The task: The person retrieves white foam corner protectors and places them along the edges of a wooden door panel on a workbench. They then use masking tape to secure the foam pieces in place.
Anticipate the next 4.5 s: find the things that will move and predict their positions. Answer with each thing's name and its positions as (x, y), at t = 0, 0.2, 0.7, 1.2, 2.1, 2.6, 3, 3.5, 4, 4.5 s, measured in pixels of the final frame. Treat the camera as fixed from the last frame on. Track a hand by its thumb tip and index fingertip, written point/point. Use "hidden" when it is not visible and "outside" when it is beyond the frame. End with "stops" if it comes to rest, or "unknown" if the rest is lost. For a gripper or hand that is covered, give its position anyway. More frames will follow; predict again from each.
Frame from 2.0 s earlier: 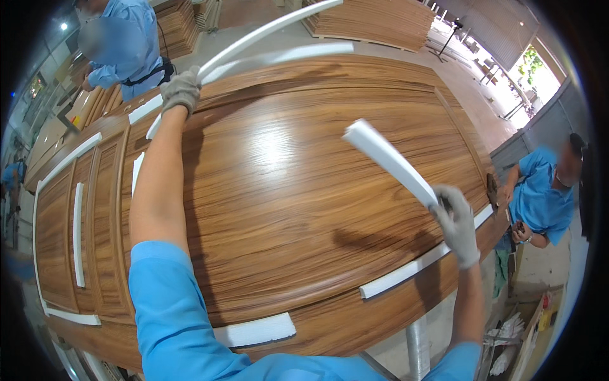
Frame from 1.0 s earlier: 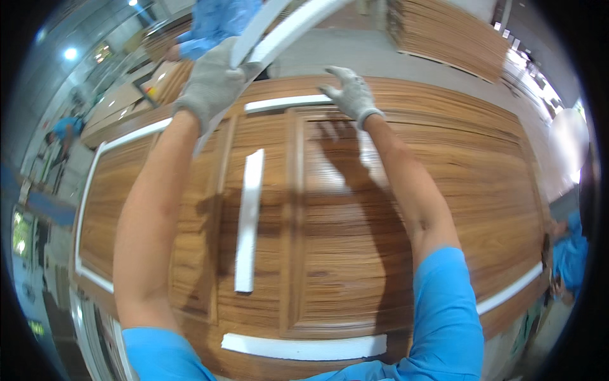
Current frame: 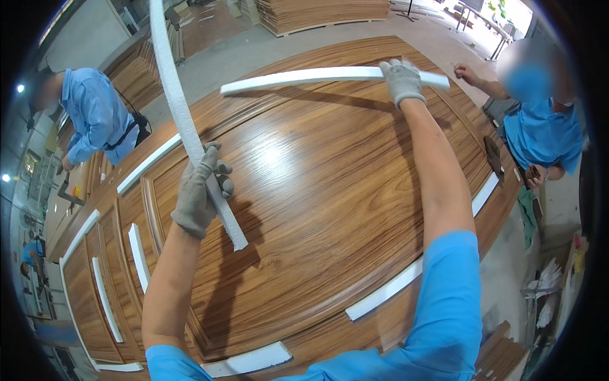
long white foam strip: (333, 74) (312, 69) (278, 92) stops
long thin white foam strip: (181, 114) (203, 99) (299, 37) (432, 76) (444, 89) stops
long white foam strip: (419, 269) (419, 269) (419, 269) (419, 269) (438, 270) (405, 255) (409, 264) (425, 246) stops
wide white foam strip: (245, 362) (245, 362) (245, 362) (245, 362) (239, 361) (234, 361) (225, 353) (220, 348) (216, 353) (215, 349)
left hand: (212, 148)/(218, 148) (229, 144)/(236, 143) (335, 147)/(324, 132) (394, 269)/(391, 230) (360, 315)/(366, 301) (255, 364)/(245, 356) (239, 361)/(235, 357) (138, 364)/(127, 351) (142, 362)/(134, 351) unknown
right hand: (387, 72)/(384, 67) (363, 49)/(360, 37) (354, 123)/(355, 114) (459, 136)/(467, 127) (476, 217)/(482, 202) (455, 224)/(459, 205) (424, 227)/(426, 205) (251, 359)/(234, 348) (221, 365)/(205, 357) outside

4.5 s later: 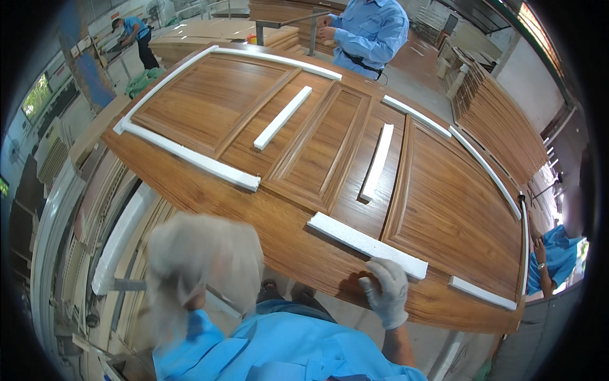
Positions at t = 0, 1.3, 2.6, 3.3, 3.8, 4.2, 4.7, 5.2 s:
short white foam strip: (283, 117) (271, 104) (287, 179) hidden hidden hidden hidden hidden
left hand: (171, 321)/(207, 284) (269, 124)/(270, 122) (306, 293)/(318, 281) outside outside outside outside outside
right hand: (360, 280)/(370, 264) (316, 254)/(322, 245) (245, 365)/(248, 366) outside outside outside unknown

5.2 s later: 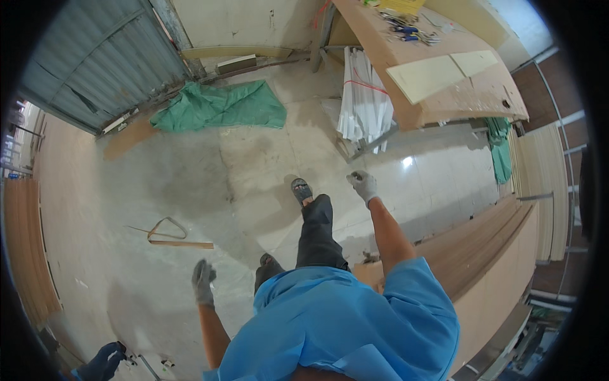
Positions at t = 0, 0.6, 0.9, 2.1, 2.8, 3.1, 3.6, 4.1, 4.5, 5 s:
white foam strip: hidden hidden hidden (232, 190) (192, 197) (209, 260) (191, 365) outside outside outside
left hand: (207, 268)/(207, 263) (261, 308)/(259, 313) (263, 293)/(261, 298) (250, 292)/(240, 280) (245, 270)/(242, 272) (242, 292)/(236, 294) outside outside outside outside
right hand: (347, 177)/(352, 177) (347, 120)/(359, 120) (350, 132)/(353, 137) (312, 244)/(311, 238) (268, 206)/(255, 186) (221, 261)/(202, 257) (219, 379)/(209, 374) outside outside outside

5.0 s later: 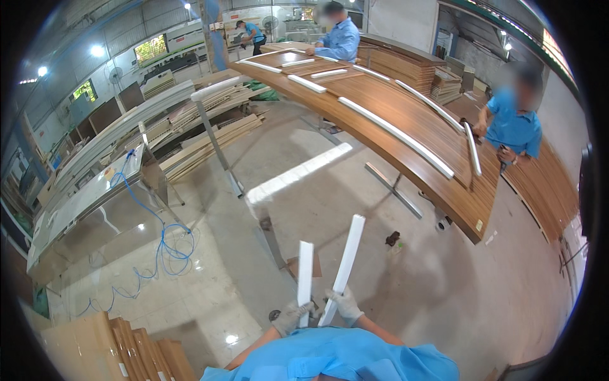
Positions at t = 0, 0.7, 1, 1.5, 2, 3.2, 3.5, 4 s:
white foam strip: (344, 267) (305, 135) (304, 135) (307, 119) (316, 84) (341, 81) stops
short white foam piece: (304, 283) (198, 225) (205, 181) (223, 157) (219, 136) (313, 73) stops
left hand: (309, 303)/(312, 304) (197, 232)/(205, 235) (203, 187)/(207, 193) (218, 159)/(221, 166) (215, 137)/(217, 143) (314, 77)/(313, 74) (314, 74)/(313, 69) (323, 83)/(325, 82)
right hand: (329, 287)/(333, 282) (305, 138)/(316, 130) (304, 144)/(315, 139) (307, 129)/(320, 128) (321, 87)/(331, 88) (339, 87)/(347, 89) stops

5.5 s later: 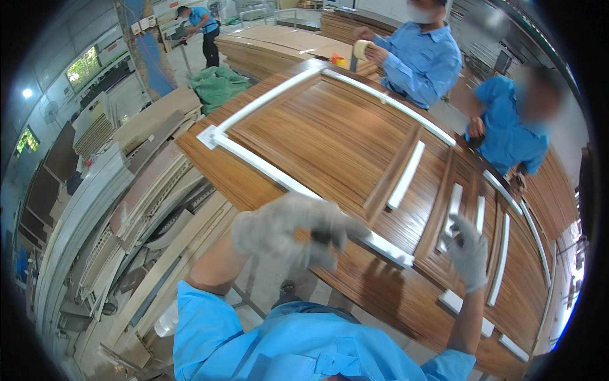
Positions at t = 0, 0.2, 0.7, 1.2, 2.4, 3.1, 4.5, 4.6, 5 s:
roll of masking tape: (363, 50) (363, 50) (363, 50) (363, 50) (363, 50) (363, 50) (377, 235) stops
left hand: (328, 265)/(352, 240) (273, 177)/(273, 164) (242, 168)/(240, 165) (245, 170)/(241, 168) (229, 164)/(229, 160) (243, 171)/(239, 167) (336, 203)/(352, 181) (333, 178)/(346, 180) (347, 171)/(343, 183)
right hand: (441, 239)/(452, 220) (369, 269)/(376, 261) (347, 268)/(353, 267) (298, 248)/(304, 246) (289, 245)/(295, 240) (299, 247)/(301, 242) (382, 212)/(382, 188) (382, 211)/(388, 192) (376, 213)/(393, 193)

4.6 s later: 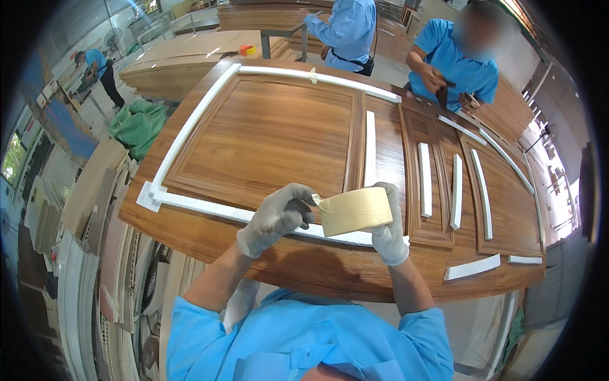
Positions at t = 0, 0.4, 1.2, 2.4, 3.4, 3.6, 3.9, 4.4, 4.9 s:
roll of masking tape: (355, 211) (355, 211) (367, 193) (302, 141) (252, 142) (246, 135) (266, 141) (273, 135) (280, 129)
left hand: (310, 214)/(318, 200) (317, 191)/(314, 202) (326, 166)/(319, 167) (174, 95)/(170, 96) (197, 126)/(201, 119) (202, 138)/(209, 125) (201, 145)/(209, 131) (212, 147)/(223, 137) (215, 145)/(224, 137)
right hand: (372, 223)/(365, 191) (360, 216)/(371, 192) (365, 209)/(380, 173) (271, 139)/(272, 117) (210, 136)/(210, 122) (210, 131)/(209, 113) (226, 138)/(227, 123) (229, 132)/(233, 127) (225, 131)/(234, 125)

